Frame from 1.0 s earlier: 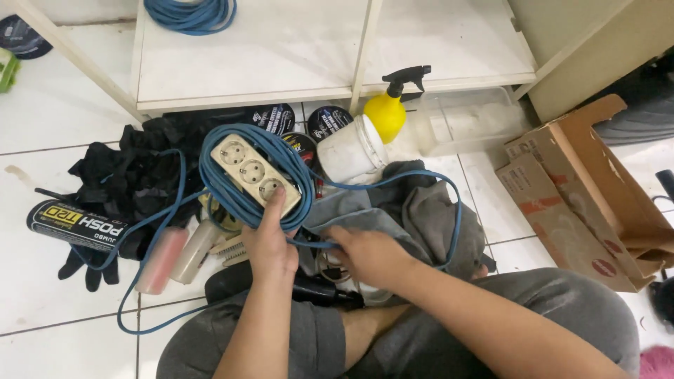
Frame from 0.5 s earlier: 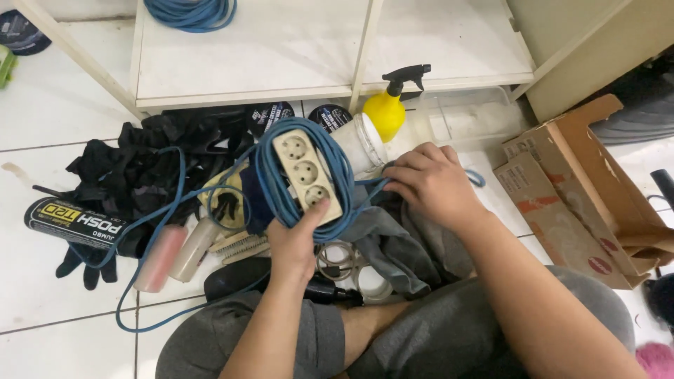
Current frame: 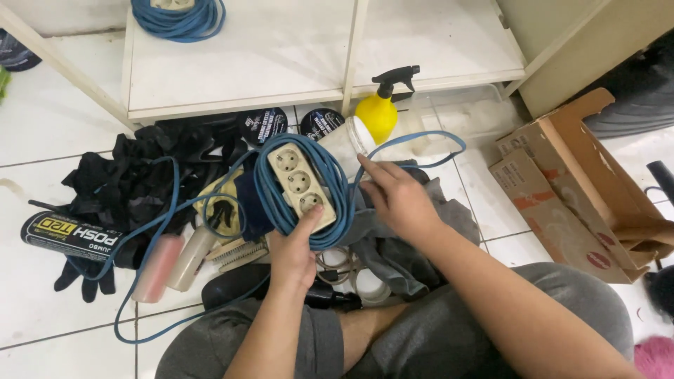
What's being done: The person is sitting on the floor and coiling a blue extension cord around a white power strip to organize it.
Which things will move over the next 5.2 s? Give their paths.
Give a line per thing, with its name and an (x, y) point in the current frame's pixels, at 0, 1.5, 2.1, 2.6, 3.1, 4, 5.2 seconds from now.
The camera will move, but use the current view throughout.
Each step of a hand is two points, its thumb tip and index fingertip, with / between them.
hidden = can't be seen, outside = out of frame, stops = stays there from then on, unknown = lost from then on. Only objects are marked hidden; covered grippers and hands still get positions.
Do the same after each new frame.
white power strip with blue extension cord: (301, 186) (368, 229) (383, 260) (406, 193) (406, 183) (366, 224) (362, 232)
left hand: (327, 198)/(297, 200) (373, 239)/(339, 215) (353, 165)/(315, 151) (283, 174)/(282, 214) (344, 205)/(351, 198) (359, 218)/(344, 199) (351, 199)/(345, 212)
right hand: (364, 185)/(357, 155) (346, 219)/(350, 197) (360, 262)/(354, 223) (392, 175)/(395, 152) (398, 154)/(401, 143) (349, 212)/(354, 180) (354, 192)/(363, 182)

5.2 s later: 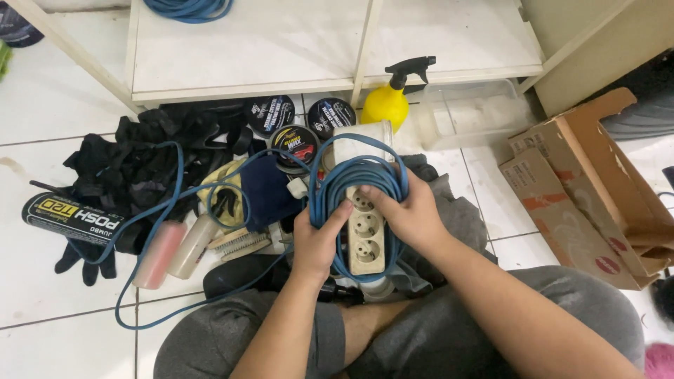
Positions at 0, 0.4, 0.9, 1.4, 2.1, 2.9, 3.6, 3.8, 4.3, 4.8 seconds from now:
white power strip with blue extension cord: (365, 227) (369, 231) (368, 232) (367, 233) (364, 235) (374, 225) (397, 188) (394, 188) (397, 183) (372, 196)
left hand: (356, 193)/(349, 206) (367, 194)/(348, 203) (374, 213)/(351, 209) (369, 226)/(352, 200) (359, 192)/(346, 196) (325, 187)/(330, 178) (380, 215)/(345, 190) (375, 213)/(352, 205) (371, 210)/(356, 204) (331, 208)/(326, 195)
right hand: (360, 185)/(369, 176) (361, 181)/(364, 179) (358, 175)/(362, 183) (354, 178)/(359, 182) (350, 188)/(357, 189) (364, 169)/(370, 175) (414, 130)/(409, 145) (416, 130)/(409, 144) (426, 131)/(406, 141) (422, 174)/(396, 162)

